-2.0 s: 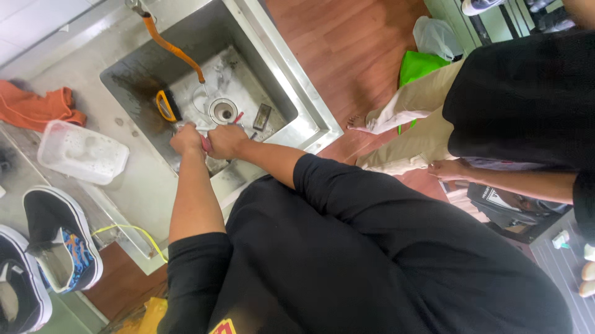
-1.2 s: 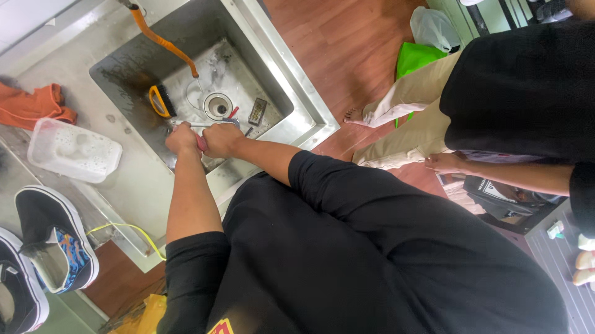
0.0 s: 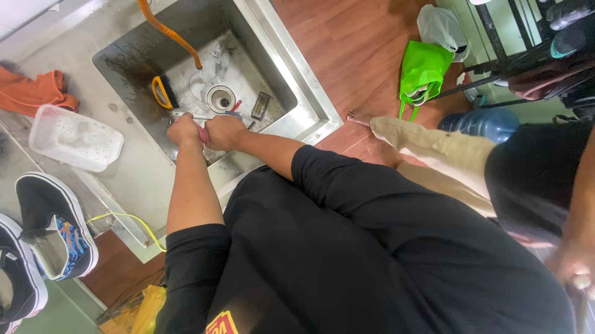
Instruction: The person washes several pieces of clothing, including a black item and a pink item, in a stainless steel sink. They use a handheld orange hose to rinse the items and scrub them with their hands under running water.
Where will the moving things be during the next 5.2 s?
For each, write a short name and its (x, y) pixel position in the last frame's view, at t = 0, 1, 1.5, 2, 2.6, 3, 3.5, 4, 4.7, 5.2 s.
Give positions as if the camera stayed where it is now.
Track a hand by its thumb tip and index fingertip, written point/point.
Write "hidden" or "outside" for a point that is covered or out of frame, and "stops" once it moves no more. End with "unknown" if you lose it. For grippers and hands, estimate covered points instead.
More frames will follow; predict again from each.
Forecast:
left hand: (198, 114)/(193, 122) (190, 115)/(191, 125) (176, 123)/(181, 127) (178, 119)/(182, 126) (178, 116)/(182, 125) stops

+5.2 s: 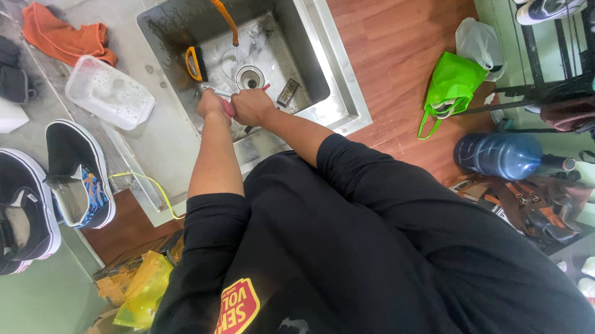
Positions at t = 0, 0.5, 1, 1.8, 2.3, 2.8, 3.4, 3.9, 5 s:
pink cloth: (228, 108) (228, 107) (229, 108) (233, 111) (252, 111) (235, 112) (233, 108) (235, 109) (238, 109)
left hand: (213, 89)/(215, 98) (214, 87)/(215, 95) (214, 87)/(216, 96) (215, 92)/(218, 100) (230, 96)/(237, 100) (214, 103)/(225, 105) (209, 100)/(222, 106) (210, 101)/(224, 108) (214, 105)/(227, 112)
right hand: (235, 115)/(242, 107) (235, 114)/(242, 106) (236, 115)/(242, 107) (241, 117)/(245, 107) (259, 112)/(262, 107) (239, 109)/(241, 104) stops

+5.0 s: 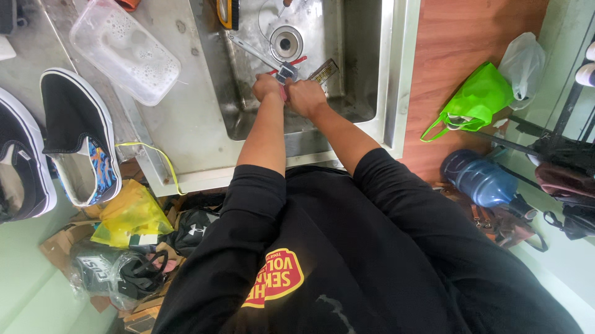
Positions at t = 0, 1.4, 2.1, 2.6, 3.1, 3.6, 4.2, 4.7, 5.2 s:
pink cloth: (284, 92) (272, 1) (261, 3) (275, 5) (282, 24) (274, 10) (282, 7) (272, 7) outside
left hand: (258, 75)/(267, 83) (270, 2)/(270, 7) outside (291, 37)/(296, 42) (277, 50)/(281, 63) (264, 46)/(270, 41) outside outside/(280, 5) (288, 7)/outside
right hand: (285, 97)/(293, 89) (305, 2)/(303, 3) (312, 16)/(307, 24) (288, 1)/(280, 3) outside outside (290, 15)/(290, 23) (304, 5)/(303, 8) outside

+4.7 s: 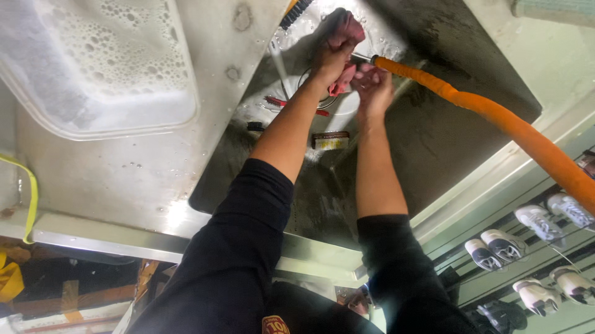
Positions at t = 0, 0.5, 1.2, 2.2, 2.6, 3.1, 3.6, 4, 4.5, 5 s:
pink cloth: (346, 45) (367, 23) (332, 41) (345, 51) (361, 47) (352, 170) (435, 310) (364, 217) (351, 294) outside
left hand: (356, 41)/(355, 50) (361, 59)/(355, 16) (329, 76)/(320, 53) (344, 98)/(349, 68) (326, 121)/(322, 124) (321, 122)/(320, 114) (492, 279)/(477, 271) (375, 163)/(368, 156) (425, 288)/(375, 225) outside
right hand: (377, 75)/(374, 76) (364, 38)/(351, 33) (332, 63)/(327, 52) (335, 58)/(326, 53) (352, 47)/(353, 46) (361, 175)/(351, 176) outside (339, 269)/(352, 254) (355, 323)/(362, 280) outside

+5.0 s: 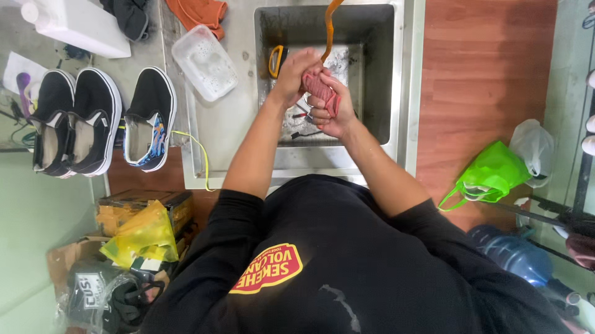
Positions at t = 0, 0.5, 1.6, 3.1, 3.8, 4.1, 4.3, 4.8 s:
pink cloth: (319, 88) (318, 85) (331, 99) (307, 66) outside (144, 7) stops
orange cloth: (197, 13) (197, 13) (197, 13) (197, 13) (197, 13) (188, 8) (196, 9) (334, 111)
left hand: (321, 55)/(318, 69) (307, 61)/(310, 70) (320, 111)/(320, 73) (319, 79)/(321, 78) (298, 109)/(299, 101) (269, 101)/(276, 96) (278, 106)/(284, 100) (316, 88)/(319, 93)
right hand: (321, 77)/(312, 91) (308, 98)/(314, 101) (338, 88)/(326, 103) (316, 61)/(326, 58) outside (177, 3)/(187, 7) outside (326, 73)/(325, 80)

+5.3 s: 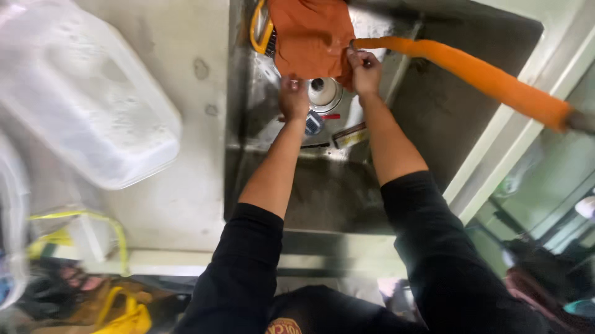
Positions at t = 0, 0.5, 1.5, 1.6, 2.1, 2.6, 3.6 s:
orange cloth: (311, 39) (317, 26) (324, 36) (325, 31) (328, 39) (327, 24) (338, 67)
left hand: (299, 74)/(292, 71) (312, 53)/(308, 55) (315, 45)/(309, 50) (307, 45)/(300, 41) (321, 65)/(321, 63) (331, 78)/(336, 79) (311, 4)/(317, 16)
right hand: (351, 50)/(355, 57) (338, 40)/(329, 42) (371, 59)/(367, 62) (369, 57)/(365, 60) (368, 58)/(367, 61) (337, 37)/(333, 42) (342, 106)/(349, 116)

